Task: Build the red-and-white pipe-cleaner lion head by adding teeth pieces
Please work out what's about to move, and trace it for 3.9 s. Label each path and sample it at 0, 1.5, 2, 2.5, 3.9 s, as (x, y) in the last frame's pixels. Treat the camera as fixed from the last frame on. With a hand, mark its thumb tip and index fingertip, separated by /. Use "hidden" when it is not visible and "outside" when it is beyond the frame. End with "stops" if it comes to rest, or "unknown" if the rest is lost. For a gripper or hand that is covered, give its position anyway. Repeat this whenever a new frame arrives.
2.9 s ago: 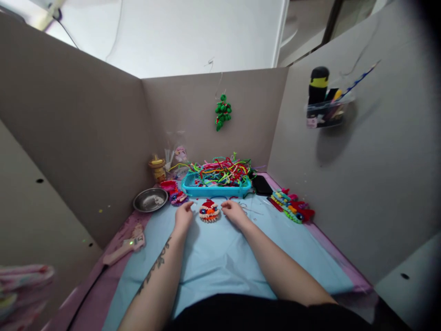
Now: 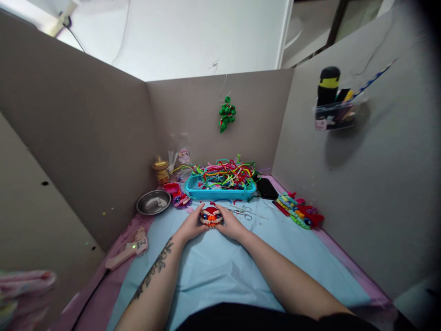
left hand: (208, 229)/(205, 203) (211, 214)/(202, 202) (209, 212)/(200, 205) (192, 220)/(195, 209) (204, 213)/(198, 200)
right hand: (217, 225)/(214, 206) (214, 220)/(212, 203) (216, 220)/(213, 202) (226, 220)/(214, 203) (254, 166)/(254, 163)

